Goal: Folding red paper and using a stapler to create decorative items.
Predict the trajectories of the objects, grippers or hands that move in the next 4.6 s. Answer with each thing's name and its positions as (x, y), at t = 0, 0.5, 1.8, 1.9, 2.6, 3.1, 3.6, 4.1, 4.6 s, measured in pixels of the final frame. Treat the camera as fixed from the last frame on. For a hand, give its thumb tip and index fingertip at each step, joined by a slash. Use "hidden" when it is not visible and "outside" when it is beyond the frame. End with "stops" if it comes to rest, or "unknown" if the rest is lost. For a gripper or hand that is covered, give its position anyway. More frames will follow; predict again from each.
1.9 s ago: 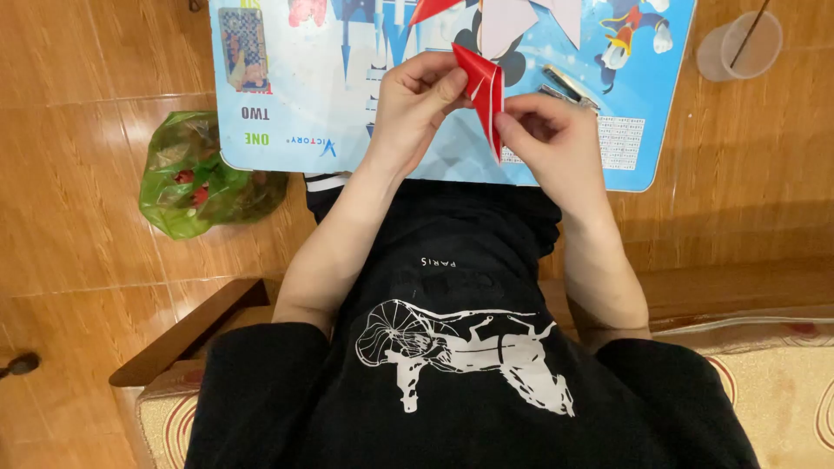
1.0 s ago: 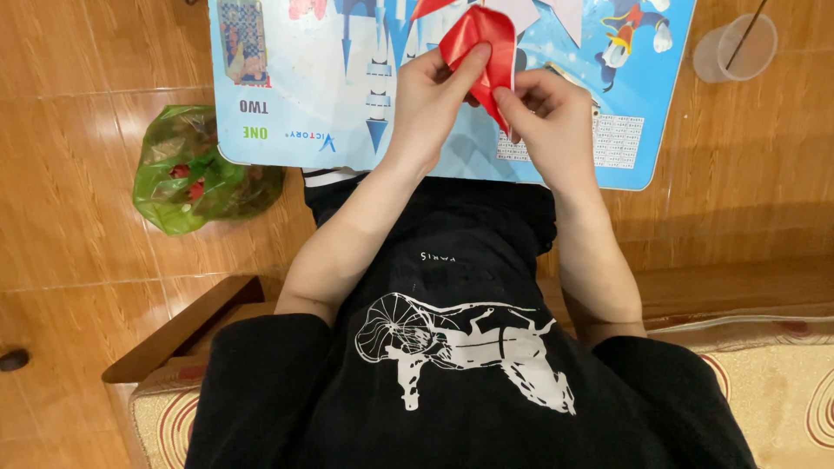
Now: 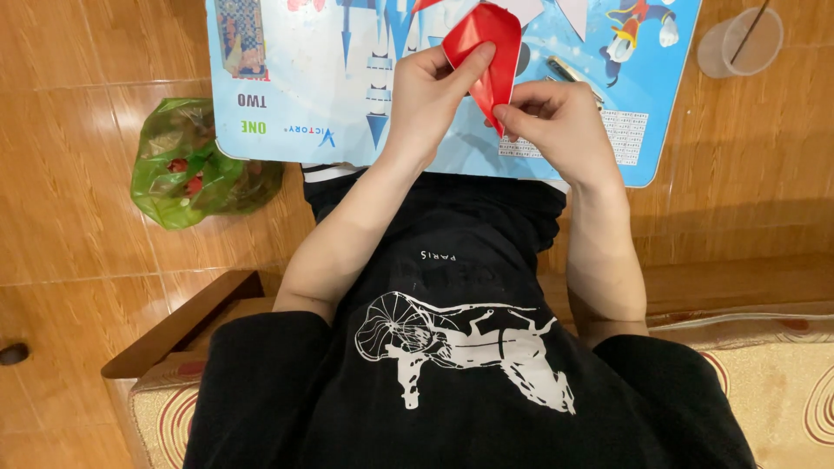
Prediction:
folded red paper cone: (489, 57) (488, 57) (531, 114) (523, 128) (520, 91) (535, 100) (546, 108) (542, 109) (555, 123)
left hand: (485, 53)/(490, 62) (483, 53)/(489, 63) (488, 69)/(499, 36) (494, 86)/(512, 66) (489, 80)/(492, 64) (506, 118)/(514, 101) (518, 125)/(523, 112) (514, 126)/(514, 113) (529, 142)/(544, 114)
right hand: (499, 112)/(495, 107) (500, 112)/(495, 109) (531, 90)/(526, 80) (524, 103)/(523, 93) (496, 129)/(517, 86) (542, 102)/(544, 107) (553, 119)/(552, 97) (551, 125)/(553, 120) (566, 118)/(552, 117)

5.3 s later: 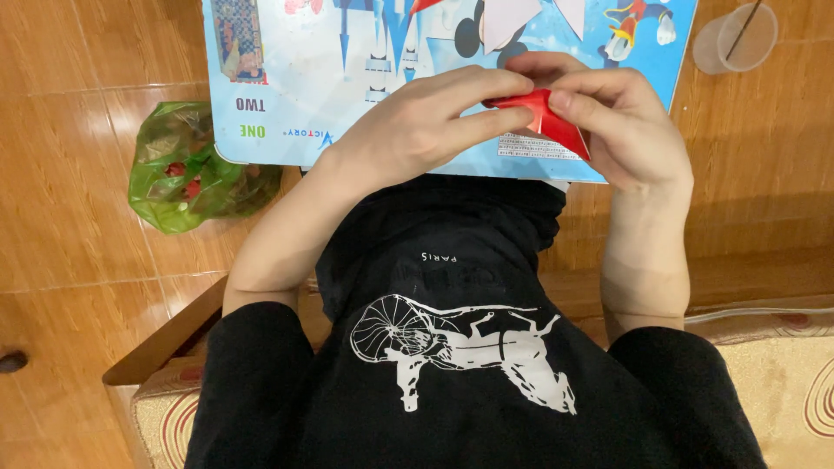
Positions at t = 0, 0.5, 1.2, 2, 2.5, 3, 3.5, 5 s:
folded red paper cone: (547, 120) (550, 88) (532, 72) (480, 57) (501, 67) (513, 74) (521, 89) (500, 75)
cream and metal stapler: hidden hidden hidden (568, 83) (534, 104) (531, 110) (540, 116) (535, 110)
left hand: (500, 136)/(530, 113) (506, 87)/(505, 38) (506, 64)/(509, 52) (451, 44)/(457, 39) (478, 71)/(479, 57) (491, 85)/(492, 78) (510, 134)/(502, 86) (465, 75)/(452, 28)
right hand: (561, 98)/(539, 95) (553, 97)/(546, 86) (529, 73)/(518, 57) (552, 103)/(576, 70) (520, 131)/(530, 88) (516, 139)/(529, 92) (525, 140)/(541, 98) (533, 77)/(531, 70)

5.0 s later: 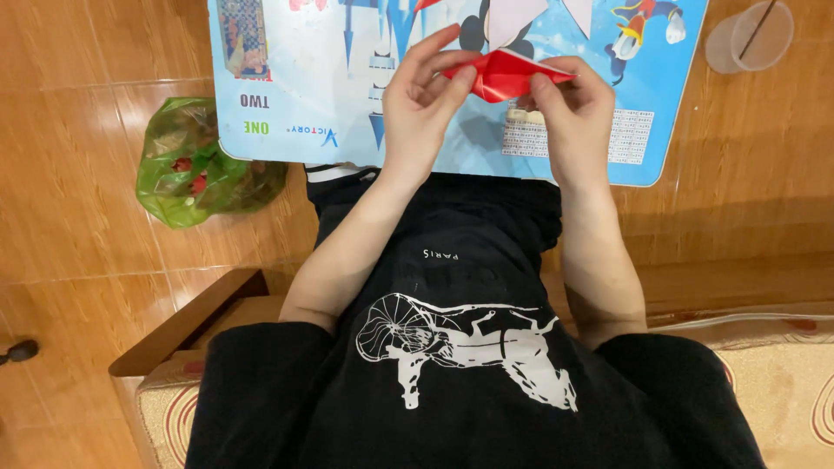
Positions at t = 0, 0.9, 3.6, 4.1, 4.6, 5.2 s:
folded red paper cone: (503, 74) (507, 109) hidden hidden hidden hidden
red paper triangle with white back: hidden hidden hidden outside outside (387, 16)
stack of red paper sheets: (429, 3) hidden (461, 6) (492, 14) (492, 14) outside
left hand: (468, 75)/(455, 27) (495, 118)/(499, 111) (429, 8)/outside unknown
right hand: (537, 76)/(535, 69) (562, 59)/(537, 67) unknown

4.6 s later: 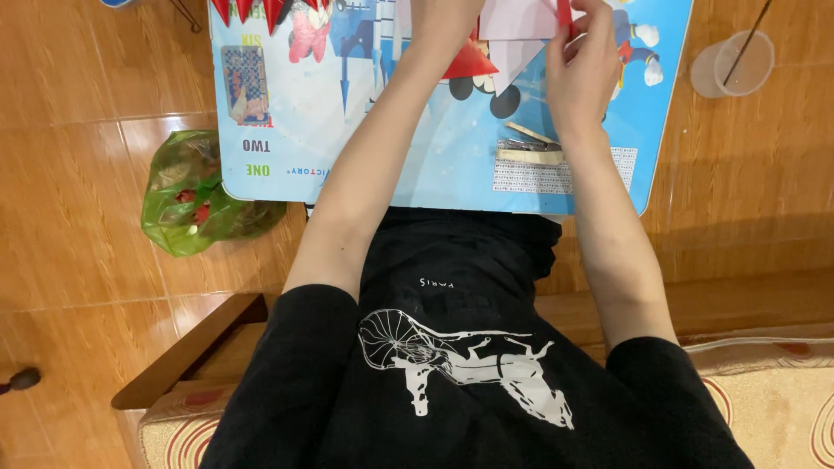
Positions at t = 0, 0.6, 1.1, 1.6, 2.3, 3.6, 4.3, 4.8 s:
cream and metal stapler: (529, 147) (529, 147) (529, 147) (529, 147) (509, 158) (567, 56) stops
red paper triangle with white back: (521, 18) (378, 62) (406, 74) (468, 83) (444, 141) (457, 132) (471, 128) (467, 166)
stack of red paper sheets: (470, 60) (439, 14) (456, 25) stops
right hand: (561, 31)/(574, 9) (451, 72)/(449, 36) (428, 151)/(421, 71) (506, 107)/(515, 79) (490, 174)/(493, 109) (469, 136)/(476, 105) (462, 155)/(484, 110) (471, 171)/(475, 137)

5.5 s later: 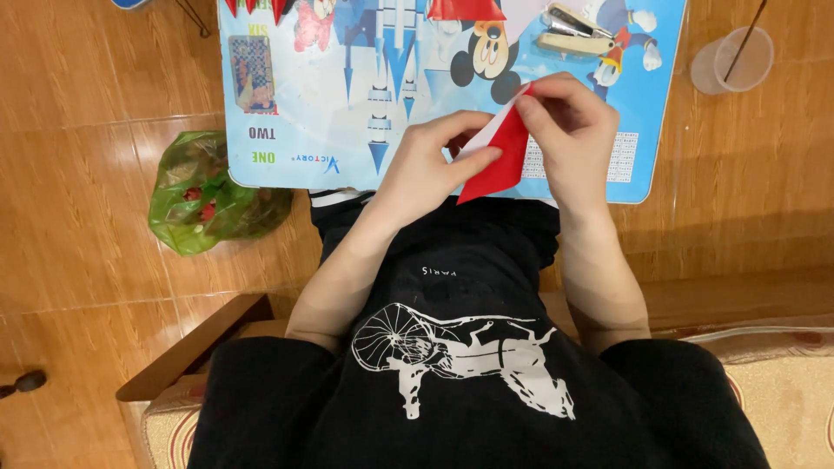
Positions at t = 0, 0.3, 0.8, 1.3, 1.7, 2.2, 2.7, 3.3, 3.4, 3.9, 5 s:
red paper triangle with white back: (500, 151) (500, 155) (497, 158) (506, 156) (508, 164) (509, 164) (509, 162) (512, 162) (514, 162) (501, 143) (428, 85)
left hand: (493, 151)/(495, 121) (489, 153)/(493, 122) (487, 153)/(497, 115) (483, 146)/(496, 114) (483, 151)/(497, 122) (484, 151)/(500, 122) (485, 152)/(501, 123) (485, 153)/(503, 124) (485, 153)/(503, 124) (475, 140)/(488, 112) (394, 4)/(378, 26)
right hand: (522, 104)/(525, 91) (537, 100)/(533, 93) (547, 102)/(544, 94) (554, 92)/(551, 87) (553, 91)/(552, 86) (554, 90)/(555, 87) (553, 90)/(557, 87) (559, 90)/(571, 94) (562, 88)/(571, 94) (535, 99)/(534, 102) (500, 150)/(500, 147)

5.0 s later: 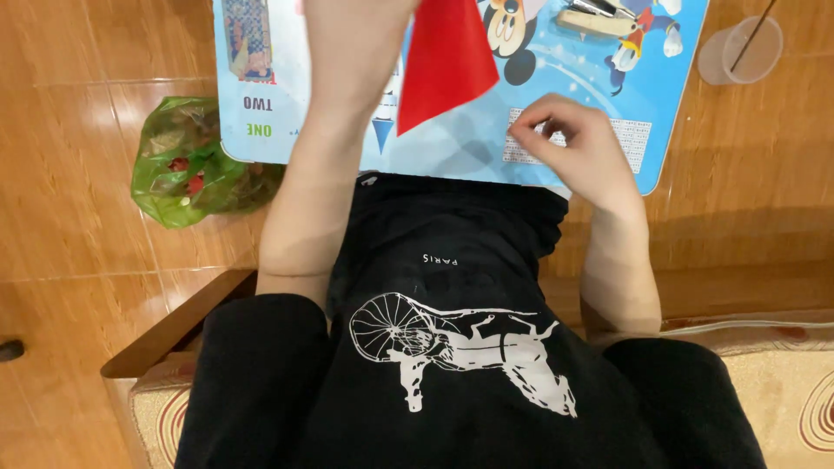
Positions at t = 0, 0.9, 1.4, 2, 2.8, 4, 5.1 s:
red paper triangle with white back: (446, 63) (527, 67) (506, 82) (496, 116) (482, 79) (501, 128) (507, 108)
left hand: outside (515, 80)/(513, 78) (524, 47)/(523, 11) (539, 46)/(540, 39) outside (483, 171)/(486, 136) (485, 118)/(485, 106)
right hand: (515, 137)/(515, 133) (563, 58)/(557, 66) (541, 79)/(543, 84) (538, 68)/(541, 67) (536, 116)/(544, 115) (515, 161)/(517, 146) (512, 125)/(517, 103)

